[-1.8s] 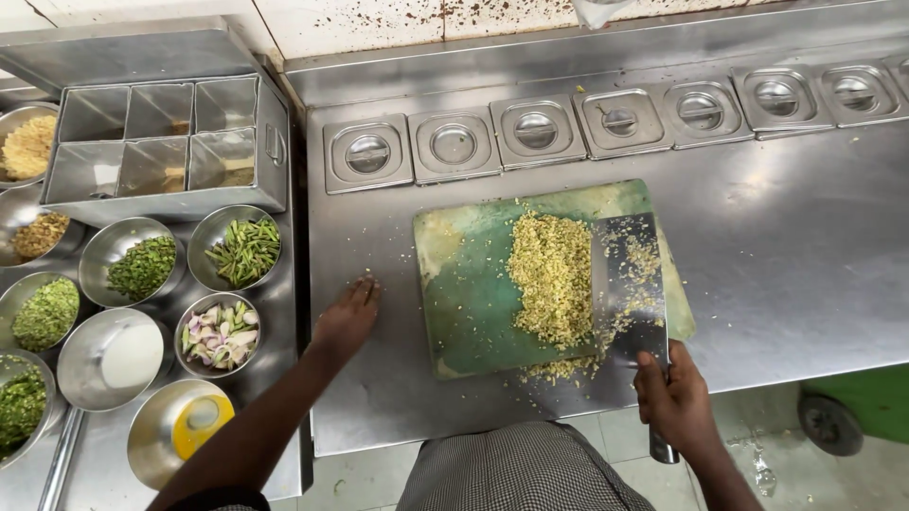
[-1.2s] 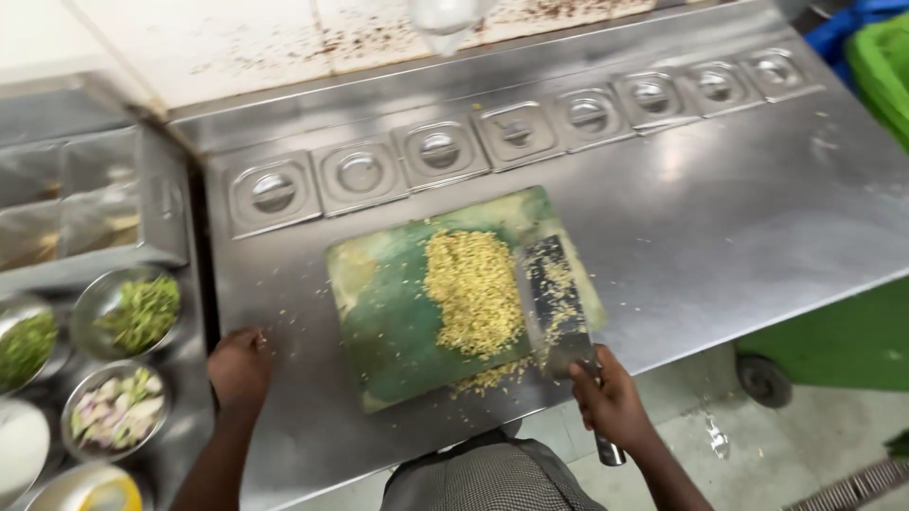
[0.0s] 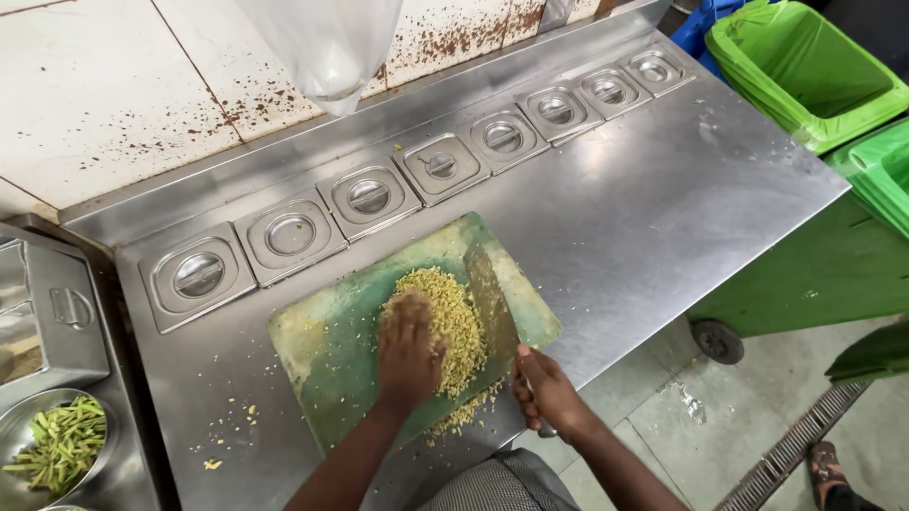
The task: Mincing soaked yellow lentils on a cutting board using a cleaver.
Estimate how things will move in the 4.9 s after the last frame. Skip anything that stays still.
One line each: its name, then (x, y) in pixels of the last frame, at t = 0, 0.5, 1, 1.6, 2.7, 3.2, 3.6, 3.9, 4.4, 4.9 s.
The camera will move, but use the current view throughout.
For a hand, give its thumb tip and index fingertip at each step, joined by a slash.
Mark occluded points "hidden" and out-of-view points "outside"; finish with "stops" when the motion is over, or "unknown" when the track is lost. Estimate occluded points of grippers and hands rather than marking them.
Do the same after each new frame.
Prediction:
steel cleaver: (498, 321) (464, 344) (464, 331) (537, 317) (447, 315) (450, 330) (461, 321) (467, 328) (435, 333) (431, 321)
pile of minced yellow lentils: (438, 329) (441, 328) (416, 339) (438, 317) (424, 331) (424, 331) (411, 341) (415, 336) (435, 327) (435, 327)
left hand: (444, 339)/(421, 300) (460, 294)/(428, 263) (431, 400)/(401, 347) (458, 261)/(442, 242) (440, 294)/(404, 264) (400, 304)/(374, 273) (443, 384)/(416, 328) (428, 355)/(402, 310) (430, 307)/(400, 276) (432, 284)/(404, 253)
right hand: (521, 349)/(515, 378) (482, 363)/(479, 396) (503, 358)/(491, 395) (567, 349)/(554, 379) (475, 349)/(479, 382) (492, 357)/(489, 396) (485, 360)/(481, 393) (497, 364)/(490, 400) (457, 368)/(462, 405) (453, 353)/(458, 390)

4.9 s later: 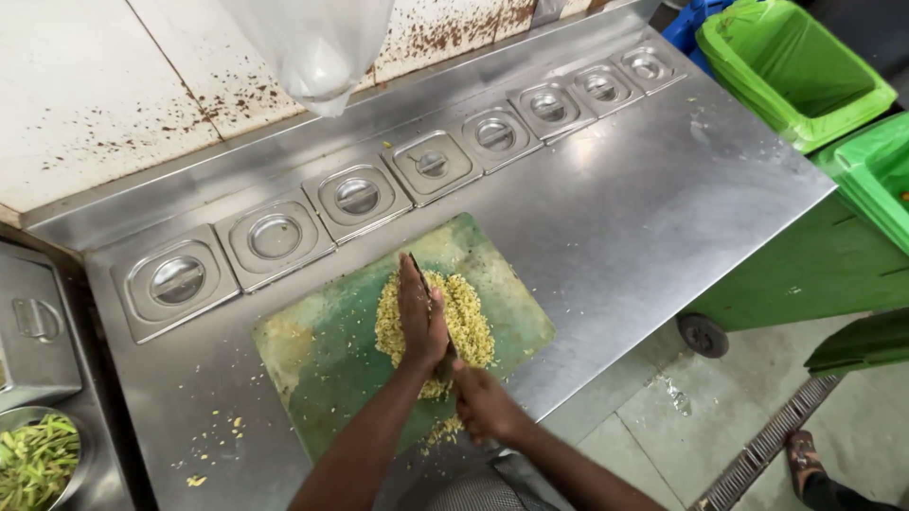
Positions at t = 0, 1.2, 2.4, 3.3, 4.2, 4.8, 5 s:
steel cleaver: (438, 326) (447, 330) (565, 318) (478, 334) (424, 356) (388, 368) (395, 369)
pile of minced yellow lentils: (438, 329) (438, 329) (430, 346) stops
left hand: (438, 288)/(407, 257) (416, 309)/(387, 284) (484, 326)/(472, 280) (432, 344)/(407, 315) (402, 336)/(367, 314) (356, 341)/(316, 320) (334, 336)/(296, 310)
right hand: (460, 359)/(466, 395) (477, 368)/(482, 406) (587, 389)/(584, 404) (520, 377)/(500, 327) (462, 411)/(440, 355) (442, 424)/(411, 365) (444, 410)/(422, 352)

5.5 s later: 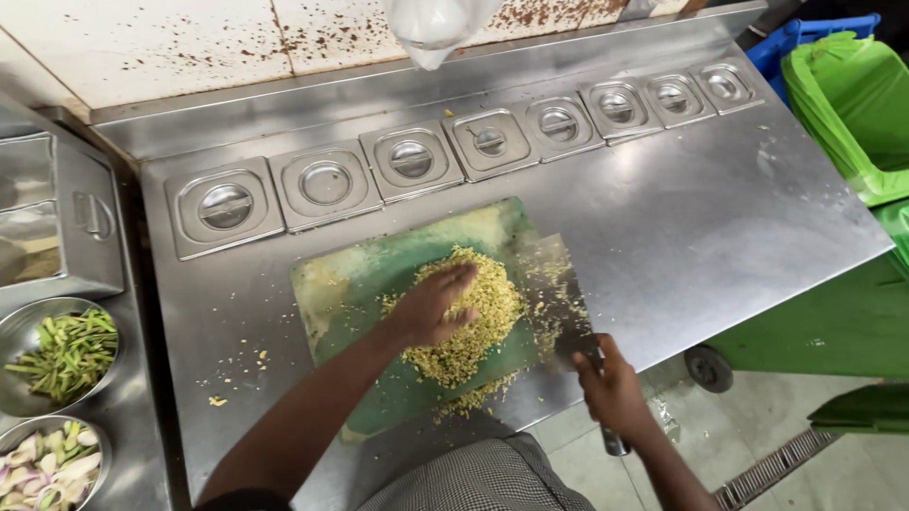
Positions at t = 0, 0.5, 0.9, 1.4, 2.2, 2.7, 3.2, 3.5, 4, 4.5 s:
steel cleaver: (562, 315) (516, 308) (495, 304) (463, 302) (458, 311) (548, 332) (483, 300) (448, 305) (429, 312) (546, 282)
pile of minced yellow lentils: (457, 317) (459, 313) (476, 314) (476, 314) (476, 314) (465, 309) (457, 304) (457, 304) (457, 304) (448, 308)
left hand: (473, 314)/(472, 266) (462, 319)/(445, 276) (463, 294)/(433, 263) (456, 279)/(425, 248) (394, 261)/(369, 233) (480, 369)/(476, 312) (455, 280)/(427, 249) (436, 277)/(408, 248) (411, 286)/(379, 254) (460, 263)/(445, 217)
right hand: (576, 358)/(583, 346) (536, 344)/(542, 334) (516, 338)/(519, 322) (488, 353)/(493, 345) (488, 346)/(486, 343) (555, 360)/(551, 354) (498, 352)/(504, 342) (480, 360)/(481, 347) (458, 363)/(463, 347) (557, 326)/(563, 326)

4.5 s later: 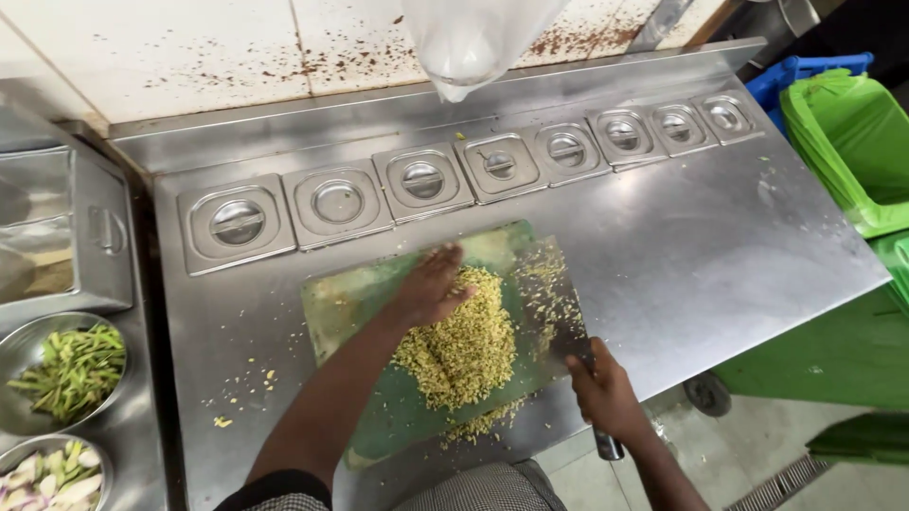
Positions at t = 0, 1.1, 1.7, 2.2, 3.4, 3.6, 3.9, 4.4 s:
steel cleaver: (557, 315) (500, 337) (468, 335) (434, 344) (549, 331) (592, 338) (609, 331) (514, 342)
left hand: (470, 292)/(456, 246) (436, 342)/(400, 313) (457, 316)/(426, 282) (418, 321)/(383, 290) (455, 348)/(448, 295) (461, 429)/(476, 373) (532, 370)/(546, 347) (434, 344)/(390, 322)
right hand: (568, 361)/(574, 360) (527, 379)/(533, 368) (482, 390)/(489, 385) (457, 397)/(464, 383) (570, 378)/(574, 374) (607, 384)/(611, 383) (615, 375)/(620, 353) (532, 393)/(528, 337)

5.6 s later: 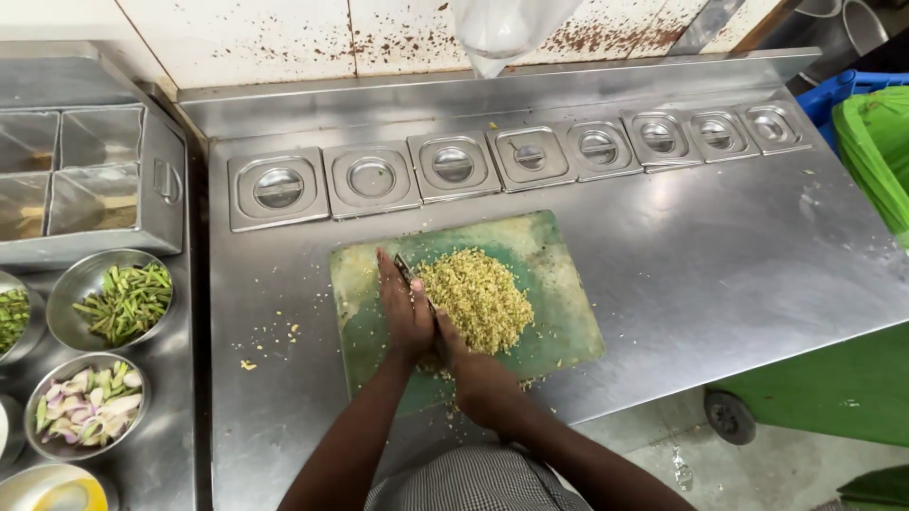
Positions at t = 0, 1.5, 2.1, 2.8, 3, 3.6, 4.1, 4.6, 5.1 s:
steel cleaver: (426, 309) (518, 300) (479, 301) (503, 315) (562, 326) (606, 337) (535, 315) (494, 306) (478, 303)
pile of minced yellow lentils: (472, 302) (449, 297) (457, 302) (452, 313) (469, 310) (463, 300) (485, 302) stops
left hand: (416, 284)/(384, 254) (484, 304)/(466, 259) (486, 287)/(456, 244) (423, 261)/(408, 222) (447, 284)/(433, 241) (536, 353)/(556, 329) (448, 315)/(419, 278) (486, 288)/(466, 250) (482, 284)/(456, 245)
right hand: (472, 375)/(454, 308) (525, 348)/(533, 338) (496, 362)/(498, 348) (526, 353)/(520, 348) (571, 363)/(579, 370) (603, 374)/(609, 377) (551, 368)/(570, 320) (514, 359)/(525, 310) (493, 364)/(500, 311)

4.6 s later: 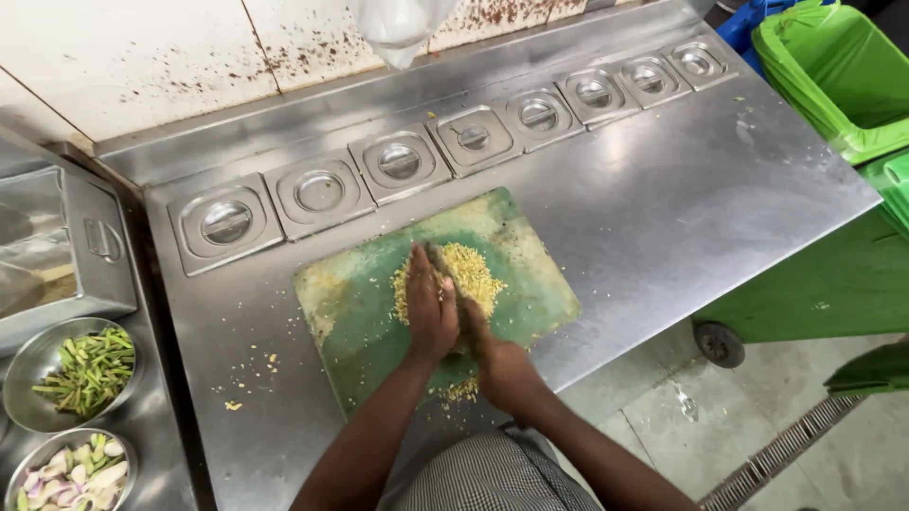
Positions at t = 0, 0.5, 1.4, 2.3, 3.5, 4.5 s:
steel cleaver: (454, 295) (440, 296) (532, 298) (449, 287) (476, 286) (493, 285)
pile of minced yellow lentils: (449, 290) (449, 290) (445, 299) (440, 297) (422, 316) (443, 298)
left hand: (446, 279)/(418, 247) (440, 277)/(407, 244) (476, 286)/(470, 246) (446, 264)/(413, 233) (400, 281)/(373, 241) (416, 289)/(392, 267)
right hand: (485, 341)/(484, 293) (467, 351)/(463, 299) (541, 323)/(540, 322) (479, 342)/(477, 329) (506, 317)/(501, 327) (522, 334)/(519, 280)

